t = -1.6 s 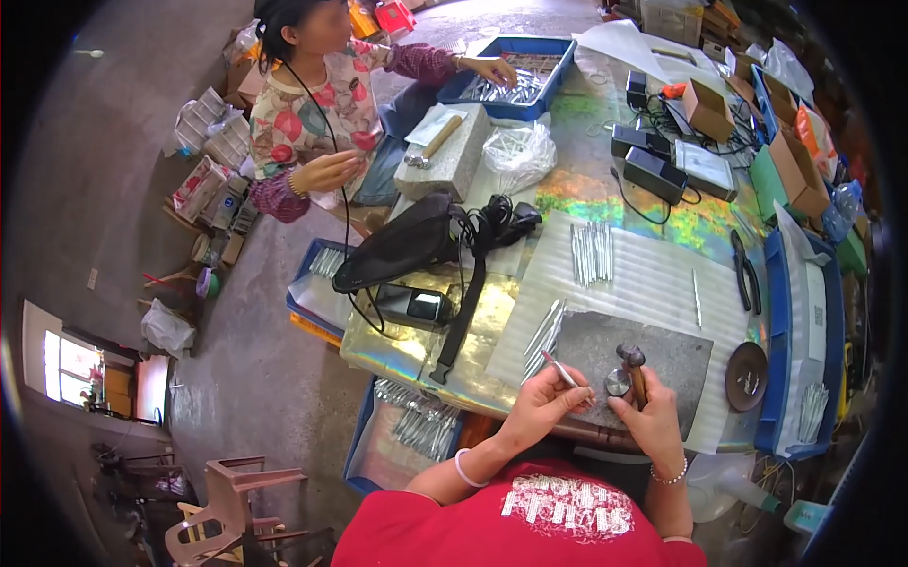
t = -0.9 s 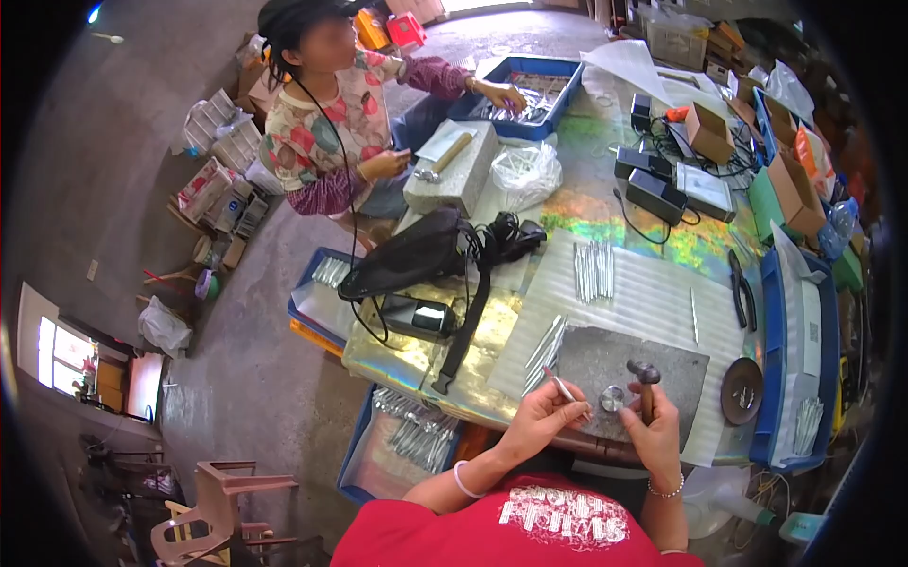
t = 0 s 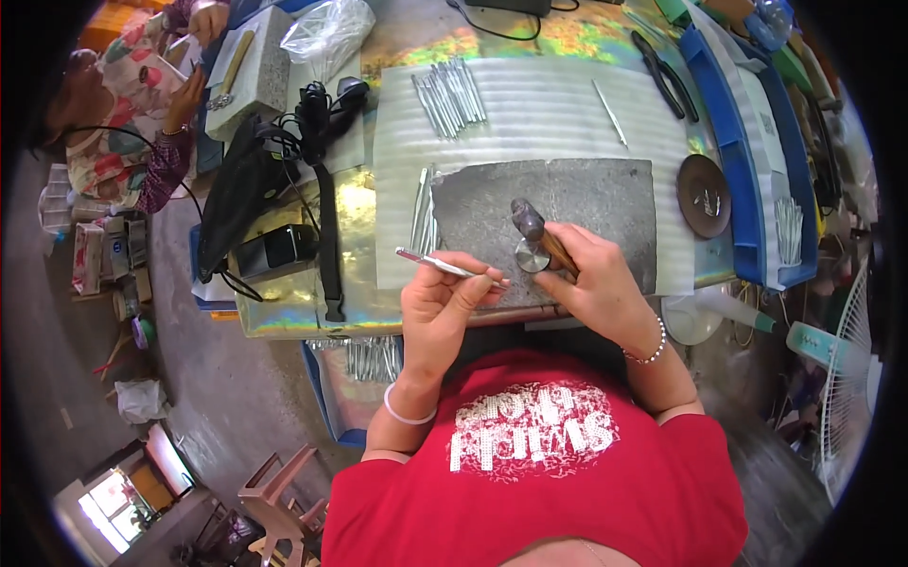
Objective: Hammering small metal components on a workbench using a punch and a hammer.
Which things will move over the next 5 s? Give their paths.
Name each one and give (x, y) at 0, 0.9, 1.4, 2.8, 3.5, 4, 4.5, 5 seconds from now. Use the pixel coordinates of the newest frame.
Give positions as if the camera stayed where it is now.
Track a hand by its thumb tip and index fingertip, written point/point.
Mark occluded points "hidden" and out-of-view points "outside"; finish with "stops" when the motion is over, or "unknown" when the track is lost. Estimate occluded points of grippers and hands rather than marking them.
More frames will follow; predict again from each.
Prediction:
ball-peen hammer with wooden handle: (545, 238) (600, 249) (597, 250) (616, 300) (602, 216) stops
slim silver metal tweezer piece: (447, 266) (481, 262) (487, 268) (539, 271) (448, 242) (482, 250) (454, 279) (526, 276)
slim silver metal tweezer piece: (610, 112) (610, 112) (610, 112) (610, 112) (610, 112) (610, 112) (610, 190) (593, 319)
left hand: (482, 280)/(480, 265) (511, 268)/(511, 257) (516, 272)/(518, 261) (526, 278)/(538, 266) (475, 254)/(492, 253) (511, 266)/(514, 259) (485, 295)/(496, 285) (526, 300)/(535, 269)
right hand: (545, 282)/(546, 232) (582, 279)/(587, 258) (579, 280)/(586, 257) (638, 359)/(630, 299) (623, 255)/(619, 210) (587, 257)/(587, 225) (601, 93)/(608, 84) (599, 281)/(591, 277)

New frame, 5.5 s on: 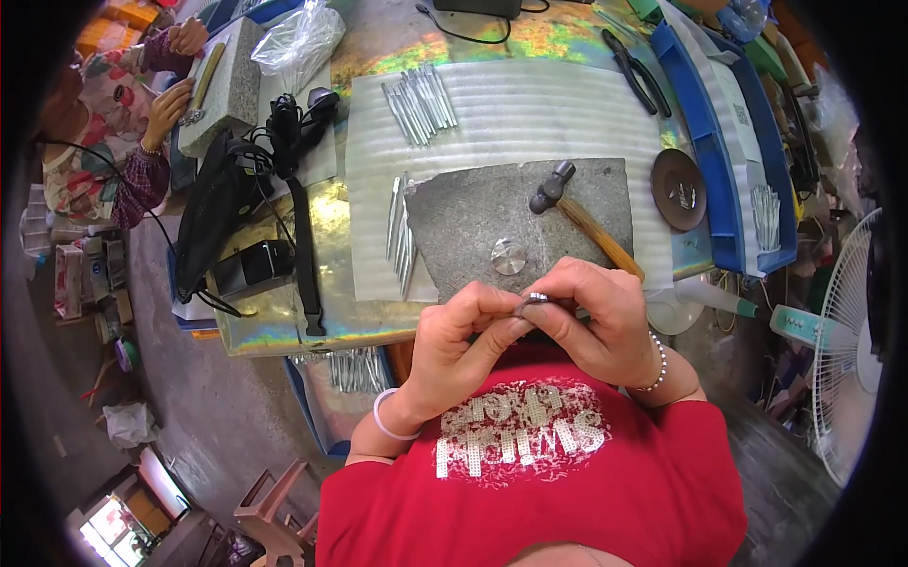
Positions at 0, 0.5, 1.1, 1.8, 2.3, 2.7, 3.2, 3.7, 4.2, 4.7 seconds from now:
slim silver metal tweezer piece: (526, 302) (533, 302) (530, 319) (537, 320) (471, 280) (444, 281) (534, 310) (520, 359) (531, 359) (525, 322)
slim silver metal tweezer piece: (541, 298) (547, 298) (538, 306) (545, 313) (610, 136) (593, 100) stops
left hand: (518, 322)/(520, 303) (527, 324)/(524, 309) (536, 312)/(531, 303) (553, 297)/(539, 294) (477, 267)/(467, 254) (427, 271)/(425, 260) (513, 326)/(514, 310) (520, 361)/(519, 356) (534, 366)/(534, 359) (526, 333)/(532, 323)
right hand: (533, 311)/(536, 296) (532, 315)/(541, 295) (540, 257)/(550, 271) (550, 241)/(556, 258) (604, 76)/(602, 96) (567, 147)/(559, 112) (539, 308)/(537, 300) (524, 321)/(519, 325) (528, 325)/(522, 328) (518, 291)/(513, 297)

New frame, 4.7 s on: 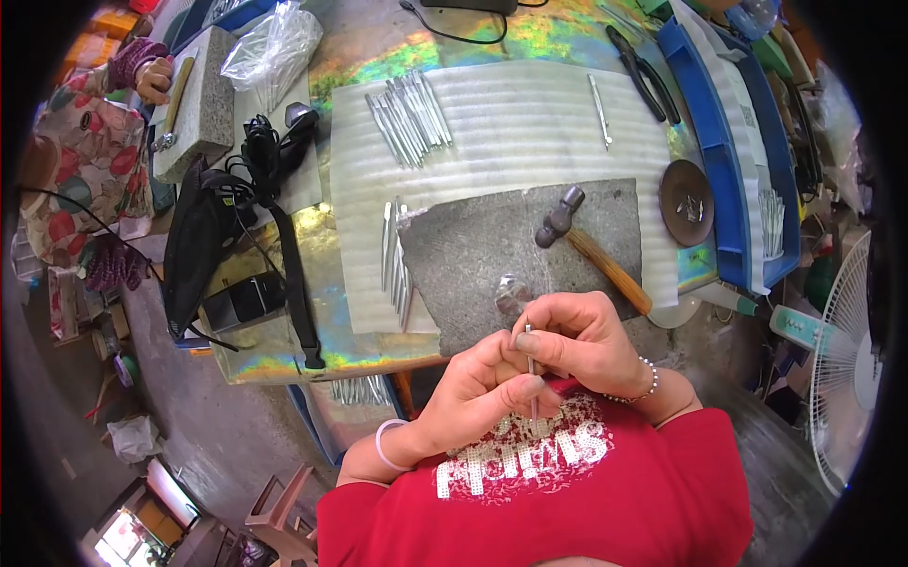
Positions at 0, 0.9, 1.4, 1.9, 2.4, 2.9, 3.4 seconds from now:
slim silver metal tweezer piece: (532, 369) (529, 362) (528, 377) (526, 381) (526, 374) (527, 367) (520, 347)
left hand: (534, 378)/(538, 364) (531, 369)/(533, 355) (533, 382)/(533, 367) (537, 389)/(528, 383) (542, 386)/(526, 380) (544, 377)/(529, 374) (534, 362)/(514, 359)
right hand: (526, 341)/(520, 346) (519, 332)/(514, 337) (521, 339)/(513, 346) (531, 349)/(522, 354) (542, 345)/(533, 348) (546, 333)/(534, 339) (535, 323)/(523, 326)

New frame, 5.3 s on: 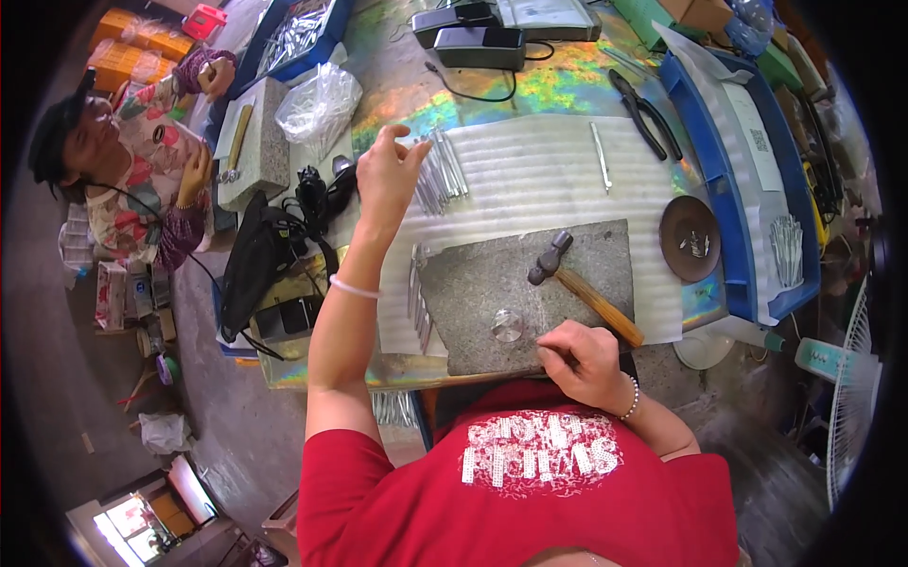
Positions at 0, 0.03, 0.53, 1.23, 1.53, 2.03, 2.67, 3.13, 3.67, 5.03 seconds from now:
ball-peen hammer with wooden handle: (580, 291) (580, 291) (580, 291) (582, 276) (712, 249) (686, 231) (690, 224) (710, 223) (719, 233) (550, 343)
slim silver metal tweezer piece: hidden hidden hidden (397, 339) (444, 341) (441, 340) (439, 339) (437, 336) (420, 351) (456, 360)
left hand: (421, 150)/(404, 139) (417, 154)/(400, 142) (405, 285)/(403, 259) (404, 344)/(388, 325) (461, 339)/(451, 329) (463, 337)/(470, 328) (463, 336)/(468, 326) (461, 335)/(465, 324) (454, 352)/(446, 336) (472, 365)/(488, 354)
right hand: (541, 353)/(546, 343) (541, 353)/(546, 344) (546, 342)/(547, 336) (604, 302)/(600, 269) (700, 259)/(701, 251) (687, 246)/(693, 235) (691, 239)/(698, 240) (698, 239)/(700, 242) (692, 248)/(697, 236) (513, 372)/(520, 359)

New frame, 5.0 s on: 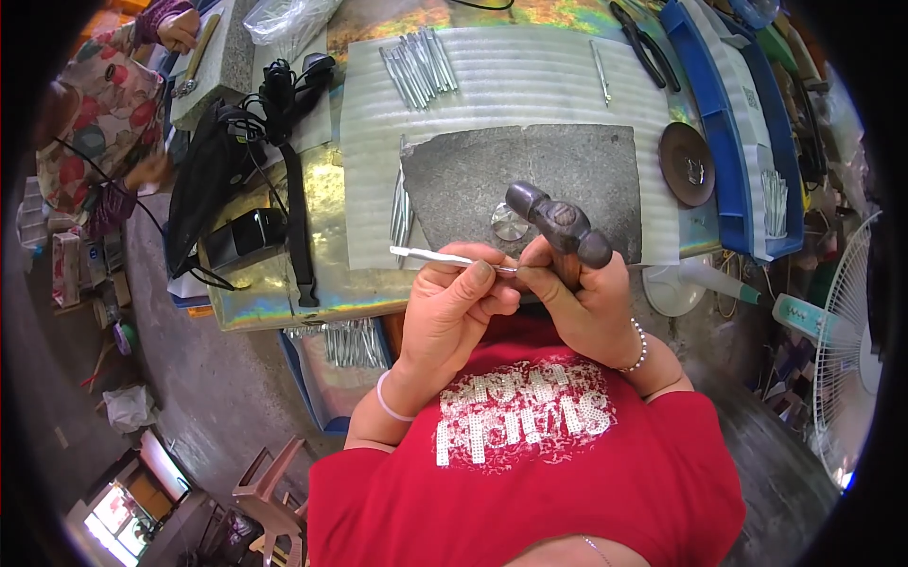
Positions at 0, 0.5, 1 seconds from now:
ball-peen hammer with wooden handle: (563, 241) (586, 217) (535, 208)
slim silver metal tweezer piece: (451, 259) (433, 266) (421, 238)
left hand: (472, 265)/(490, 252) (467, 271)/(475, 259) (469, 243)/(468, 232)
right hand: (519, 276)/(526, 261) (551, 261)/(551, 228) (519, 245)/(527, 201)

